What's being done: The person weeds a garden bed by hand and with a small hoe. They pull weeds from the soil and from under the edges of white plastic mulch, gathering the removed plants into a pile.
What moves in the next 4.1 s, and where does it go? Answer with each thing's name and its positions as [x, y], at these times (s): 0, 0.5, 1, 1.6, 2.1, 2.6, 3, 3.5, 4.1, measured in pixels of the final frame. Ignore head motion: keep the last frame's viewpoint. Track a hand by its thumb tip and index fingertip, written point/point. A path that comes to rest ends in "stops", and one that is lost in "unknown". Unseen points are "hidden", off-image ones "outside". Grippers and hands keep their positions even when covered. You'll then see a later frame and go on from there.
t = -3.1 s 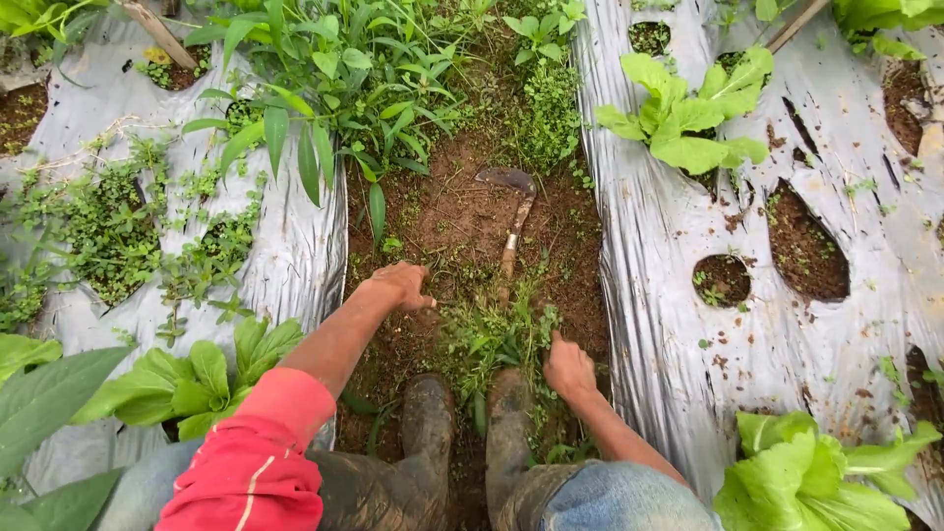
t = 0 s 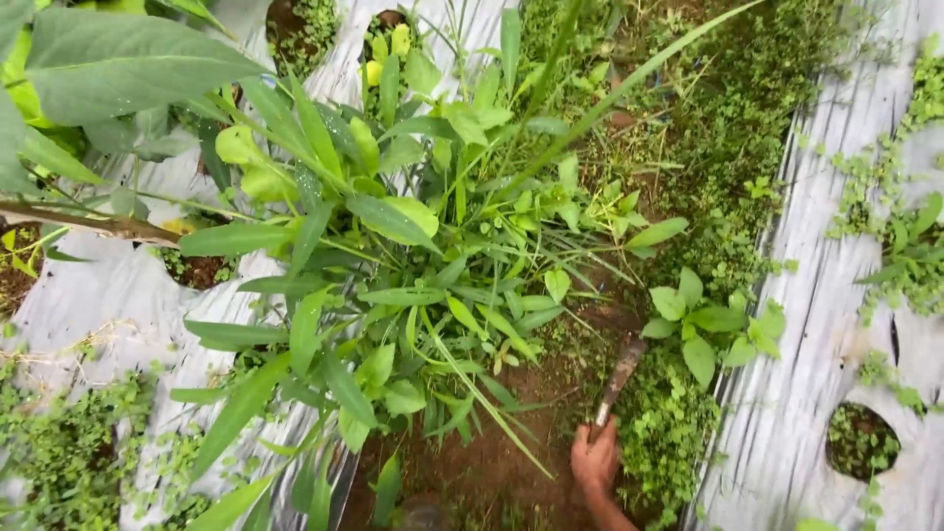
small hoe with wooden handle: [603, 412] [604, 416] [606, 473] [523, 465] [422, 438] [407, 443] [394, 436] [403, 424] [414, 440]
right hand: [585, 429]/[608, 419] [587, 432]/[600, 422] [583, 482]/[596, 466] [515, 458]/[524, 450] [439, 408]/[436, 400] [430, 399]/[420, 400] [430, 380]/[410, 392] [433, 373]/[439, 367] [431, 384]/[426, 380]

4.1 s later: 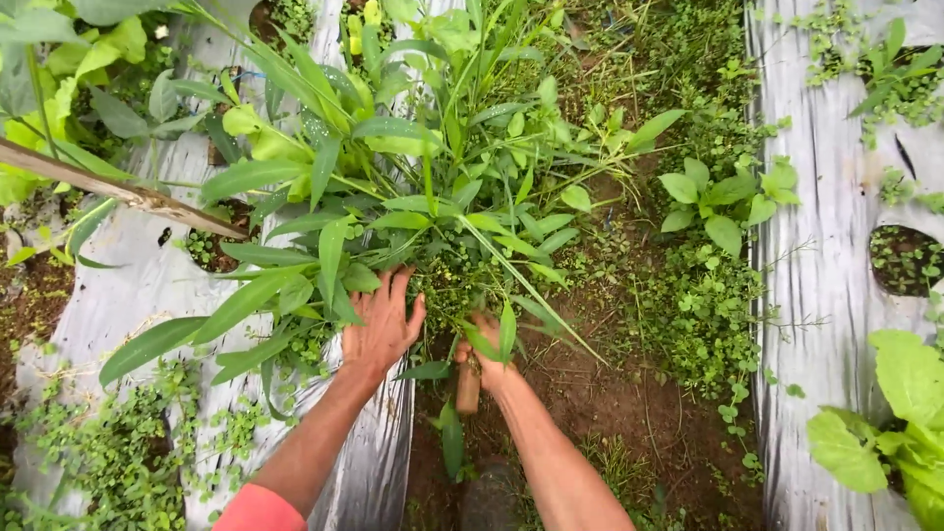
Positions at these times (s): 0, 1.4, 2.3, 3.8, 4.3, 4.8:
small hoe with wooden handle: [469, 366] [473, 404] [464, 389] [476, 386] [470, 417] [468, 412]
left hand: [424, 294]/[418, 267] [422, 292]/[416, 268] [421, 306]/[414, 297] stops
right hand: [473, 318]/[467, 321] [464, 346]/[465, 366] [473, 329]/[460, 342] [471, 329]/[462, 334] [469, 369]/[457, 362] [461, 371]/[458, 404]

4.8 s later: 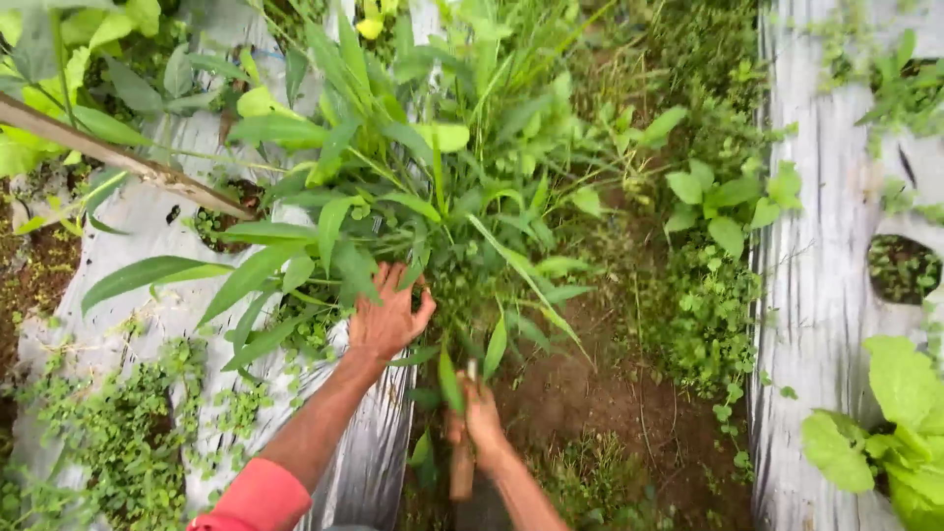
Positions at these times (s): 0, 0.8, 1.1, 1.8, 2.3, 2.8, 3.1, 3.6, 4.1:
small hoe with wooden handle: [468, 401] [551, 373] stops
bunch of tall long-leaved weeds: [450, 199] [450, 199] [437, 184] [456, 164] [471, 184] [480, 202] [471, 195] [525, 197] [578, 227]
left hand: [430, 293]/[418, 281] [424, 292]/[420, 273] [425, 299]/[418, 270] [426, 292]/[424, 275] [427, 293]/[431, 264] [428, 292]/[429, 268] [432, 297]/[432, 269] [432, 291]/[441, 259] [432, 301]/[441, 273]
right hand: [460, 362]/[456, 395] [529, 339]/[562, 321] [482, 245]/[486, 252] [465, 234]/[487, 220] [513, 248]/[519, 261] [502, 278]/[491, 273] [482, 289]/[490, 268] [564, 264]/[579, 259] [619, 268]/[631, 252]

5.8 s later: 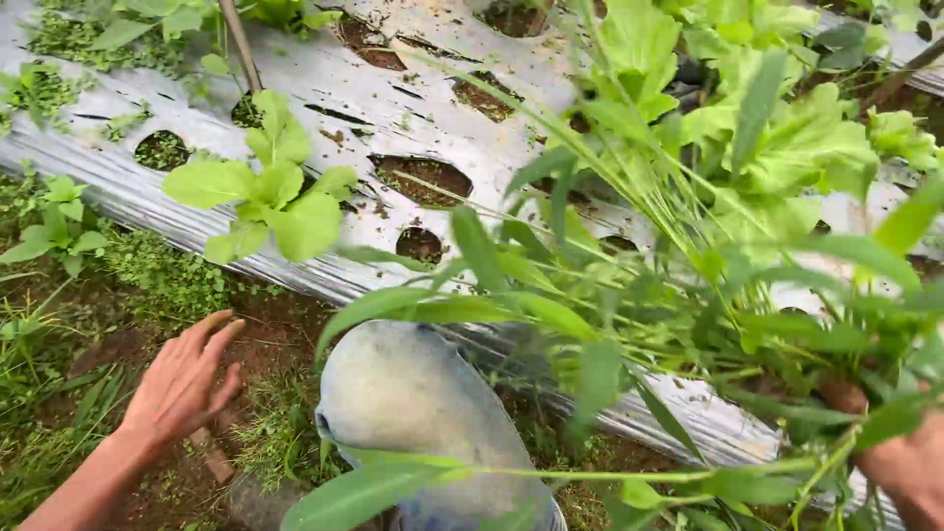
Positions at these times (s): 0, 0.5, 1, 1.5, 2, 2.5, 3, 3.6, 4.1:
left hand: [240, 370]/[238, 318] [178, 399]/[166, 346] [171, 427]/[157, 390] [156, 436]/[150, 413] [221, 290]/[201, 301] [207, 292]/[211, 298] [226, 286]/[194, 285] [198, 288]/[180, 288] [237, 286]/[229, 299]

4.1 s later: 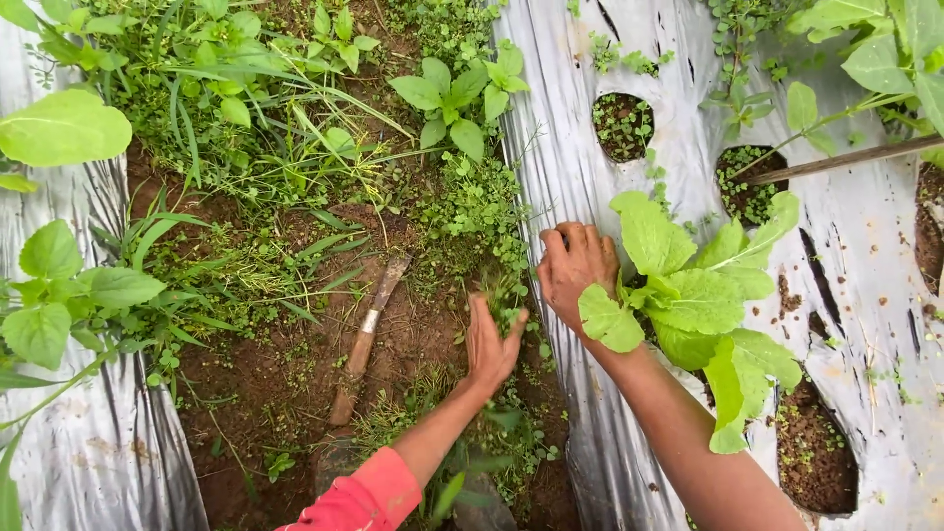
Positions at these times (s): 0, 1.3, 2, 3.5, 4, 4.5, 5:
clump of small-leaved weeds: [487, 221] [452, 233] [474, 202] [484, 246] [507, 262] [488, 251] [490, 262]
left hand: [522, 311]/[496, 294] [456, 264]/[459, 283] [477, 240]/[459, 212] [455, 279]/[462, 237] [512, 271]/[510, 242] [457, 269]/[469, 229] [449, 271]/[469, 252]

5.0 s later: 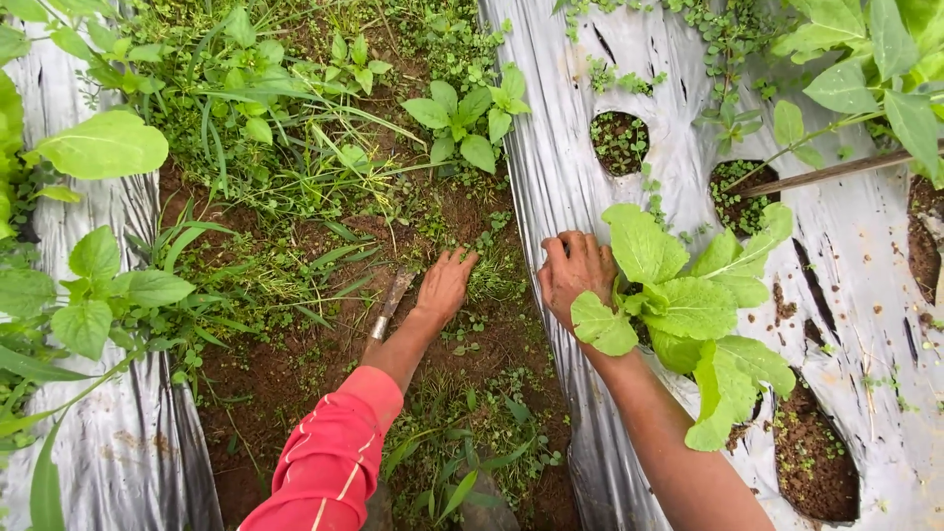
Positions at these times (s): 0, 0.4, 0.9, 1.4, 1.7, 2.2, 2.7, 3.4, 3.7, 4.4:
clump of small-leaved weeds: [494, 273] [495, 359] [487, 250] [486, 225] [492, 260] [484, 276] [477, 291] [449, 271] [459, 289] [455, 391]
left hand: [454, 281]/[474, 263] [447, 353]/[478, 339] [470, 280]/[467, 239] [475, 259]/[470, 224] [476, 290]/[470, 251] [446, 304]/[456, 271] [450, 331]/[451, 297] [456, 313]/[434, 297] [469, 320]/[451, 302] [356, 377]/[363, 348]
right hand: [551, 262]/[547, 250] [552, 262]/[547, 252] [553, 263]/[547, 251] [553, 263]/[547, 251] [553, 265]/[548, 253] [553, 265]/[549, 254] [554, 264]/[548, 254] [552, 263]/[548, 251] [548, 264]/[548, 253] [499, 280]/[495, 272]

